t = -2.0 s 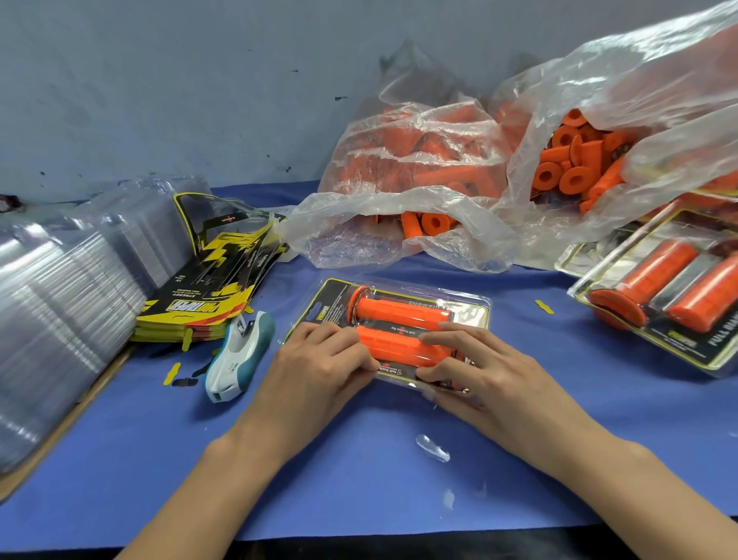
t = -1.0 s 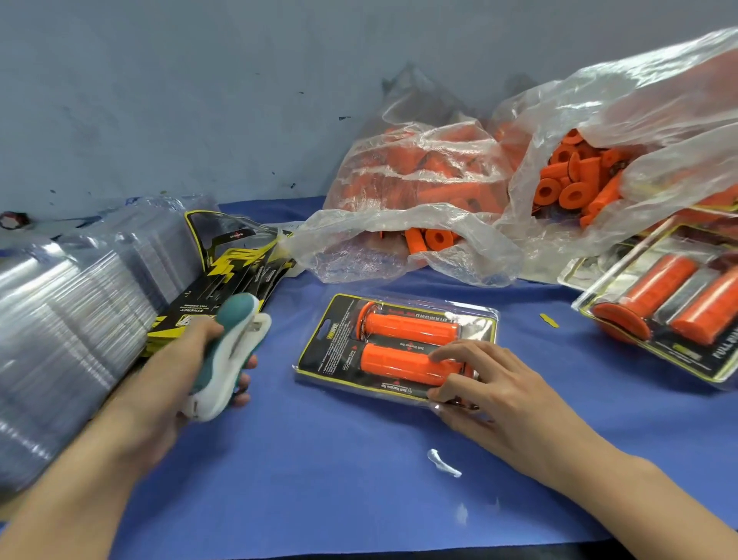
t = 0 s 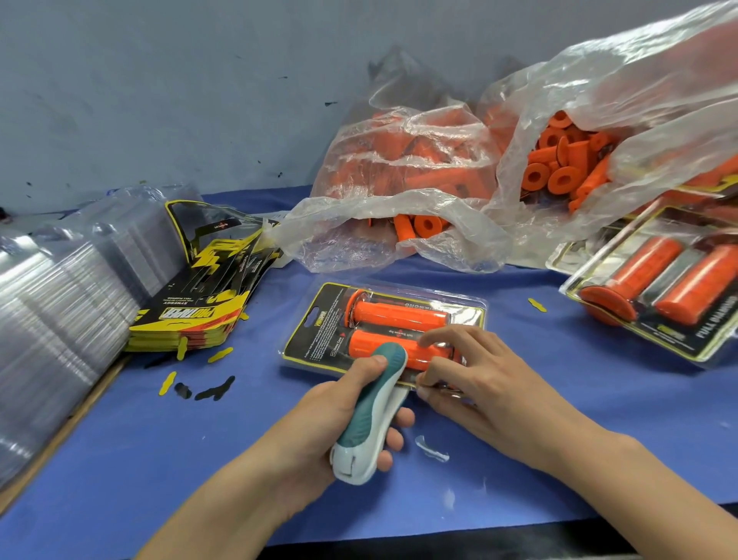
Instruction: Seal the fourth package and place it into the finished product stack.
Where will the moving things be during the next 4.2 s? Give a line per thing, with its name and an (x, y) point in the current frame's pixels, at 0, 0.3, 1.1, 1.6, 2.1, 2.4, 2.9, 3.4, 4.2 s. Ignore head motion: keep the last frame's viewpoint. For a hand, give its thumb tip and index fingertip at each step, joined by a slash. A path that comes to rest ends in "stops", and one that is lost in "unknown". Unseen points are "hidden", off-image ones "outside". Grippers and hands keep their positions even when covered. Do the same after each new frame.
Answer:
blister package with two orange grips: (386, 334) (387, 335) (390, 330) (416, 320) (424, 320) (424, 322) (437, 325) stops
teal and white stapler: (370, 412) (367, 415) (375, 427) (212, 363) (181, 391) stops
left hand: (394, 360)/(414, 400) (388, 362)/(407, 399) (397, 357)/(414, 406) (229, 361)/(191, 349) (355, 369)/(374, 355) (373, 358)/(381, 356) (355, 368)/(345, 365) (356, 385)/(349, 371) (355, 383)/(351, 382)
right hand: (423, 388)/(430, 389) (425, 389)/(430, 386) (405, 385)/(386, 348) (454, 356)/(443, 355) (424, 365)/(409, 354) (419, 365)/(408, 359) (434, 353)/(438, 364) (426, 363)/(435, 361) (434, 361)/(434, 365)

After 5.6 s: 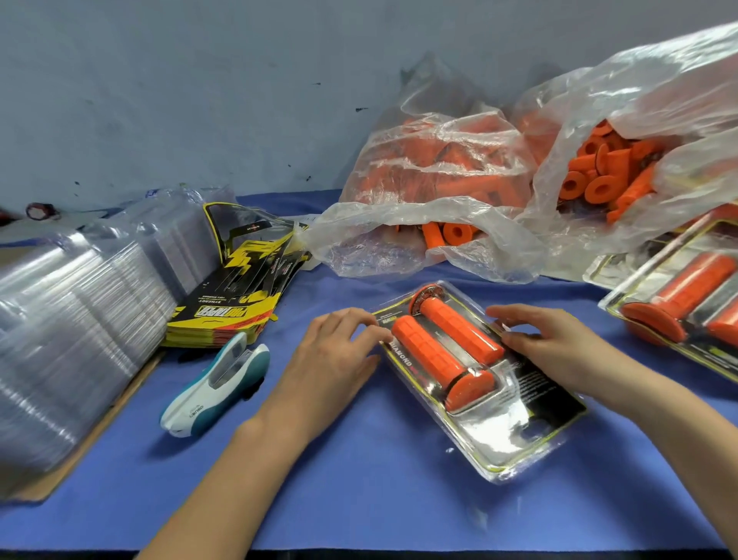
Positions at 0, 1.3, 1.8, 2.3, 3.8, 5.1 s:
blister package with two orange grips: (473, 372) (472, 366) (461, 348) (459, 344) (433, 333) (431, 336)
left hand: (370, 362)/(383, 339) (480, 440)/(481, 445) (483, 409)/(471, 413) (474, 405)/(464, 415) (456, 385)/(443, 390) (283, 318)/(270, 312)
right hand: (505, 334)/(484, 311) (508, 329)/(497, 308) (521, 379)/(480, 373) (514, 374)/(499, 361) (501, 388)/(493, 379) (458, 386)/(466, 393)

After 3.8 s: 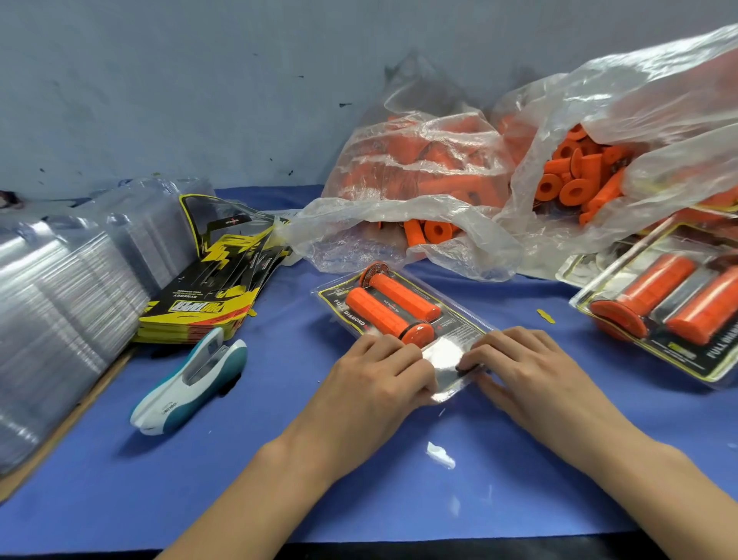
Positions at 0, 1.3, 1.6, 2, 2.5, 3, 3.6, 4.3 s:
teal and white stapler: (189, 383) hidden (214, 366) (303, 438) (374, 410) (388, 407) (388, 410) (364, 408)
left hand: (433, 379)/(420, 384) (261, 313)/(247, 307) (249, 373)/(205, 357) (351, 374)/(347, 448) (415, 351)/(424, 396) (426, 349)/(436, 397) (429, 352)/(428, 404) (408, 350)/(412, 402)
right hand: (476, 382)/(469, 373) (434, 380)/(442, 387) (432, 386)/(432, 386) (430, 383)/(418, 377) (429, 379)/(435, 382) (437, 382)/(443, 387) (431, 392)/(420, 343) (425, 378)/(417, 331)

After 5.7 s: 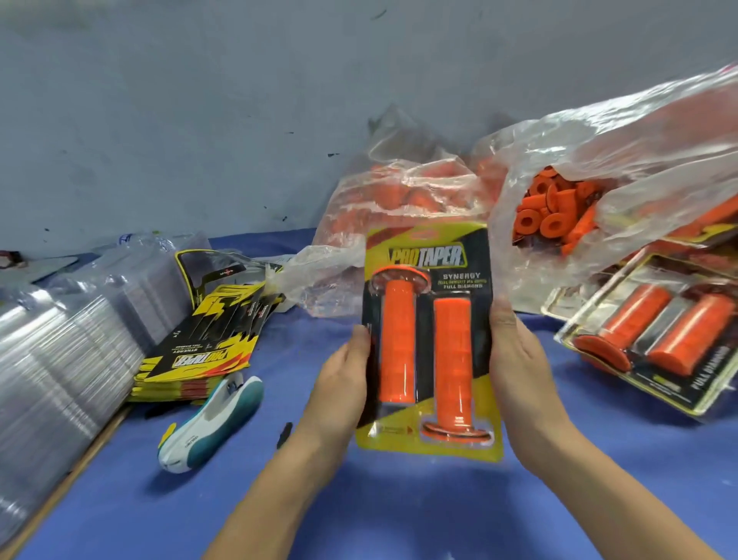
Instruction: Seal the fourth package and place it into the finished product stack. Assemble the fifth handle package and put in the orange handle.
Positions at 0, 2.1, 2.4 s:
left hand: (364, 323)/(401, 360) outside (623, 213)/(635, 193)
right hand: (499, 298)/(451, 311) outside (664, 240)/(638, 240)

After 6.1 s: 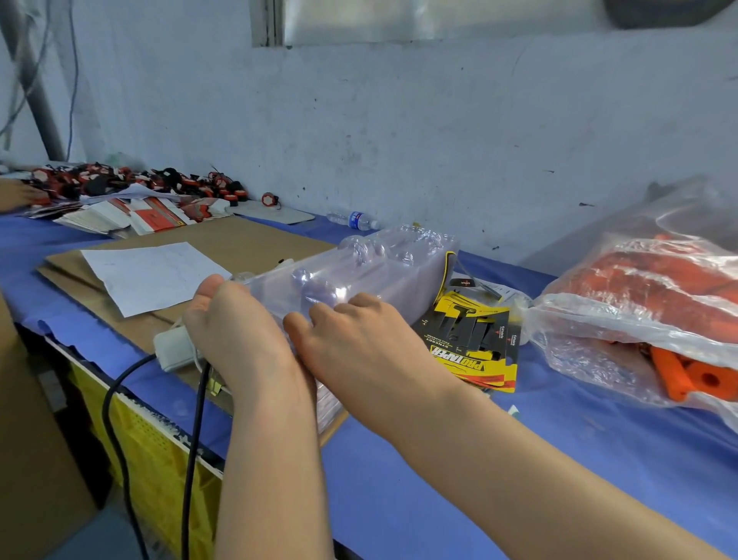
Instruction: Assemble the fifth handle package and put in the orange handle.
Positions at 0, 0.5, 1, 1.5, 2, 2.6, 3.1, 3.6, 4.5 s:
clear plastic clamshell: (311, 289) (314, 252) (614, 29) outside outside outside outside outside outside
right hand: (323, 319)/(305, 333) (350, 259)/(319, 243) outside outside outside outside outside outside outside/(734, 476)

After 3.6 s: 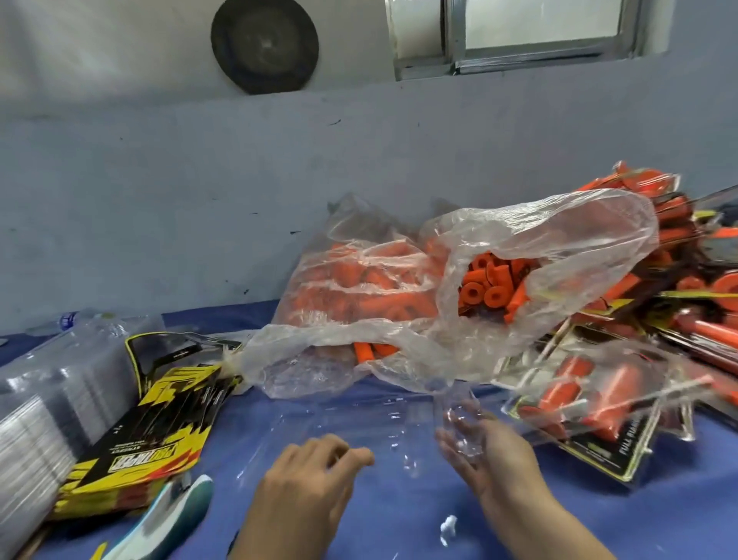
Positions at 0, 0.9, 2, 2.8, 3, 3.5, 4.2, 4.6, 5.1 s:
clear plastic clamshell: (484, 416) (430, 448) (436, 448) (426, 449) stops
yellow and black ProTaper front card: (156, 430) (156, 430) (159, 423) (250, 461) (271, 464) (307, 444) (285, 451) (319, 417) (373, 395)
black back card with yellow border: hidden hidden hidden (212, 470) (231, 467) (267, 428) (242, 459) (218, 441) (22, 437)
left hand: (346, 467)/(368, 466) (194, 455)/(182, 434) (201, 413)/(170, 455) (204, 373)/(249, 410) (231, 377)/(264, 402) (273, 409)/(277, 425) (254, 389)/(279, 397) (195, 373)/(213, 398) outside
right hand: (461, 415)/(453, 402) (361, 461)/(343, 437) (366, 453)/(349, 433) (232, 455)/(226, 435) (255, 448)/(248, 424) (294, 421)/(283, 408) (263, 420)/(258, 402) (326, 390)/(301, 399) (391, 364)/(373, 373)

